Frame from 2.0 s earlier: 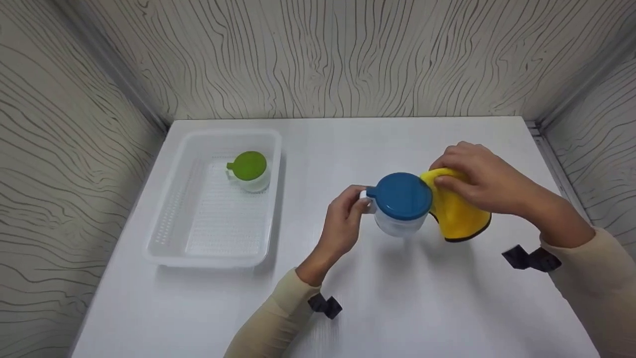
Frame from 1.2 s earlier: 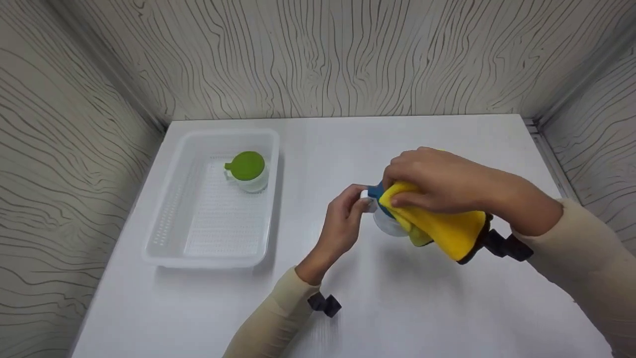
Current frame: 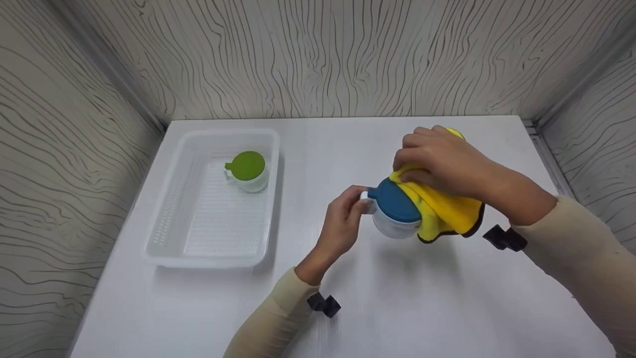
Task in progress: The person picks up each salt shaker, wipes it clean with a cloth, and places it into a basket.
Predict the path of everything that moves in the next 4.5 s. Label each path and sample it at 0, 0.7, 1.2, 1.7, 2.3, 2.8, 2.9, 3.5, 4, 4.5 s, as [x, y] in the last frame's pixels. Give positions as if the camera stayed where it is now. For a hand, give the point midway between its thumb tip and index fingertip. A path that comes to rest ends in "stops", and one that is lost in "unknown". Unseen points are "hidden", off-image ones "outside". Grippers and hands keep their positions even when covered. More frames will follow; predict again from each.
yellow cloth with black trim: [444, 205] [462, 181] [476, 195] [442, 217] [439, 214] [450, 197] [451, 193] [467, 185] [457, 212] [439, 221]
right hand: [405, 187] [425, 168] [434, 176] [396, 209] [392, 201] [405, 179] [409, 175] [429, 166] [414, 195] [388, 207]

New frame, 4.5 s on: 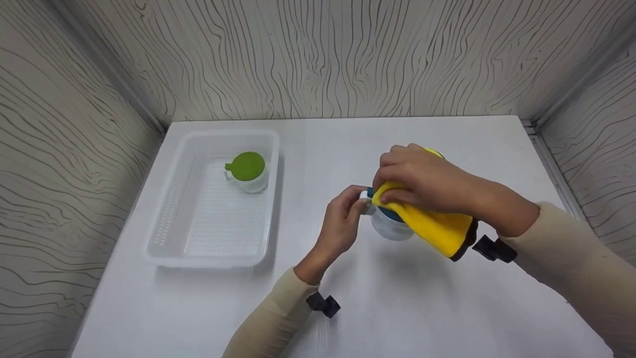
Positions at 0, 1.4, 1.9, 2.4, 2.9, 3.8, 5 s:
clear salt shaker with blue lid: [394, 213] [391, 205] [379, 204] [371, 202] [369, 203] [318, 177] [252, 173]
yellow cloth with black trim: [437, 220] [463, 187] [492, 204] [486, 229] [501, 235] stops
left hand: [382, 205] [371, 201] [361, 200] [353, 199] [351, 200] [301, 174] [241, 167]
right hand: [387, 206] [451, 166] [495, 181] [498, 211] [486, 238] stops

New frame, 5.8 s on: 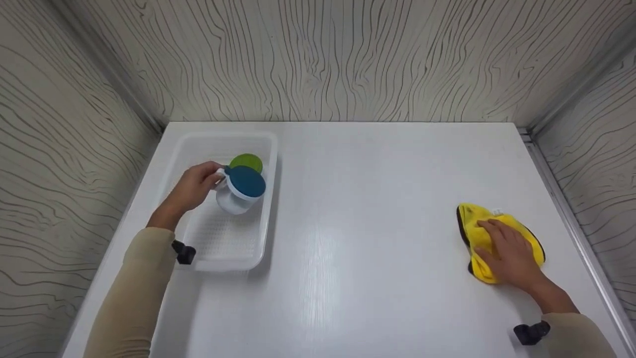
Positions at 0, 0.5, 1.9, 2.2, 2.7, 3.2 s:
clear salt shaker with blue lid: [240, 190] [240, 198] [236, 204] stops
left hand: [233, 182] [234, 189] [226, 202] [219, 203] [215, 209] [220, 209]

